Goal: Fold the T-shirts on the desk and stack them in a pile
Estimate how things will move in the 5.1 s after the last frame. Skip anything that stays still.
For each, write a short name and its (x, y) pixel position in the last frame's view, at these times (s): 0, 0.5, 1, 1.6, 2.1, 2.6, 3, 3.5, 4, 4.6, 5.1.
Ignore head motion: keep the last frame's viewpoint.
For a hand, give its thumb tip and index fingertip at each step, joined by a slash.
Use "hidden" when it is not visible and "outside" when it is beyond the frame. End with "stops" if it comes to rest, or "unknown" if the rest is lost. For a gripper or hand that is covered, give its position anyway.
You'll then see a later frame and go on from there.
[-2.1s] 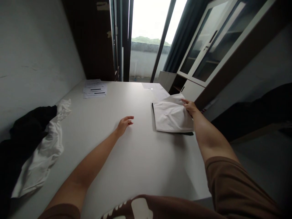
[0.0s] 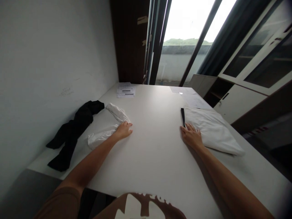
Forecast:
folded white T-shirt: (209, 129) (213, 128) (219, 128) stops
white short-sleeved T-shirt: (111, 126) (144, 136) (147, 152) (147, 151) (147, 150) (149, 150) (148, 151) (148, 151) (147, 151) (147, 149) (143, 147)
folded black T-shirt: (183, 117) (187, 118) (193, 118) (196, 124) stops
left hand: (131, 131)/(132, 126) (140, 142)/(144, 136) (139, 137)/(140, 137) (142, 119)/(142, 119) (141, 115)/(141, 113) unknown
right hand: (182, 131)/(180, 127) (194, 133)/(190, 127) (200, 131)/(196, 127) (149, 119)/(151, 120) (151, 117)/(151, 117) (157, 117)/(157, 117) (149, 122)/(146, 116) (148, 120)/(150, 121) (144, 123)/(142, 122) (154, 116)/(156, 118) (152, 115)/(154, 119)

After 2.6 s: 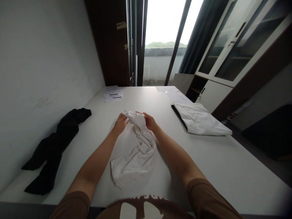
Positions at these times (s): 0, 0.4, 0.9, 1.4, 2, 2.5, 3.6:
white short-sleeved T-shirt: (139, 150) (138, 152) (138, 152) (138, 152) (138, 150) (134, 149) (134, 144)
right hand: (145, 117)/(145, 117) (138, 123)/(135, 117) (136, 121)/(138, 122) (133, 125)/(131, 123) (142, 116)/(144, 118) (139, 115)/(142, 119) (148, 105)/(150, 108)

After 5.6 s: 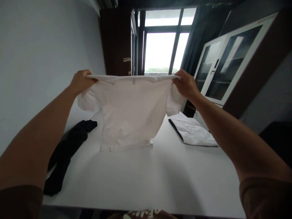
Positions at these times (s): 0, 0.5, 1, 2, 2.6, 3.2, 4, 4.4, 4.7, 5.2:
white short-sleeved T-shirt: (130, 113) (130, 137) (130, 160) (136, 162) (135, 160) (135, 157) (138, 160) (137, 156) (135, 152) (137, 153)

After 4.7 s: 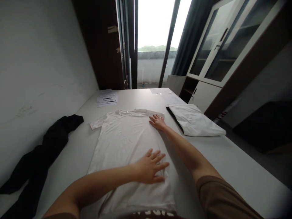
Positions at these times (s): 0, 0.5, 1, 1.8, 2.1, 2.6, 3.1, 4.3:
left hand: (166, 182)/(169, 164) (175, 216)/(180, 188) outside/(181, 202) (122, 130)/(120, 124) (122, 129)/(120, 123) (120, 124)/(118, 120) (126, 128)/(125, 124) (131, 131)/(129, 126)
right hand: (150, 122)/(151, 117) (155, 121)/(156, 116) (158, 120)/(160, 116) (152, 121)/(151, 117) (142, 130)/(141, 124) (141, 124)/(141, 119) (140, 137)/(138, 131) (142, 153)/(137, 146)

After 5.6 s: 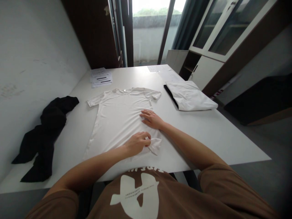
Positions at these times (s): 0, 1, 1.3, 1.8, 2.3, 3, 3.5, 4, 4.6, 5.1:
left hand: (146, 143)/(147, 147) (160, 163)/(166, 149) (157, 160)/(155, 159) (159, 164)/(158, 153) (158, 162)/(156, 155) (154, 153)/(156, 150) (131, 123)/(132, 115) (123, 119)/(122, 111) (122, 119)/(120, 112) (121, 119)/(119, 113)

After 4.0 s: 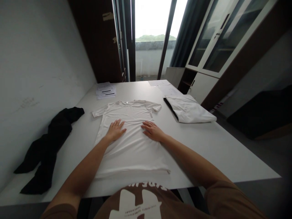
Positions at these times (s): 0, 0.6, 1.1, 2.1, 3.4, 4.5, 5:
left hand: (125, 130)/(124, 123) (123, 130)/(121, 124) (122, 130)/(121, 124) (99, 123)/(102, 122) (101, 124)/(102, 122) (151, 167)/(156, 152) (171, 174)/(174, 165)
right hand: (144, 133)/(141, 127) (144, 134)/(141, 128) (143, 134)/(140, 129) (151, 116)/(149, 114) (150, 115)/(151, 110) (153, 110)/(154, 106) (158, 107)/(158, 105)

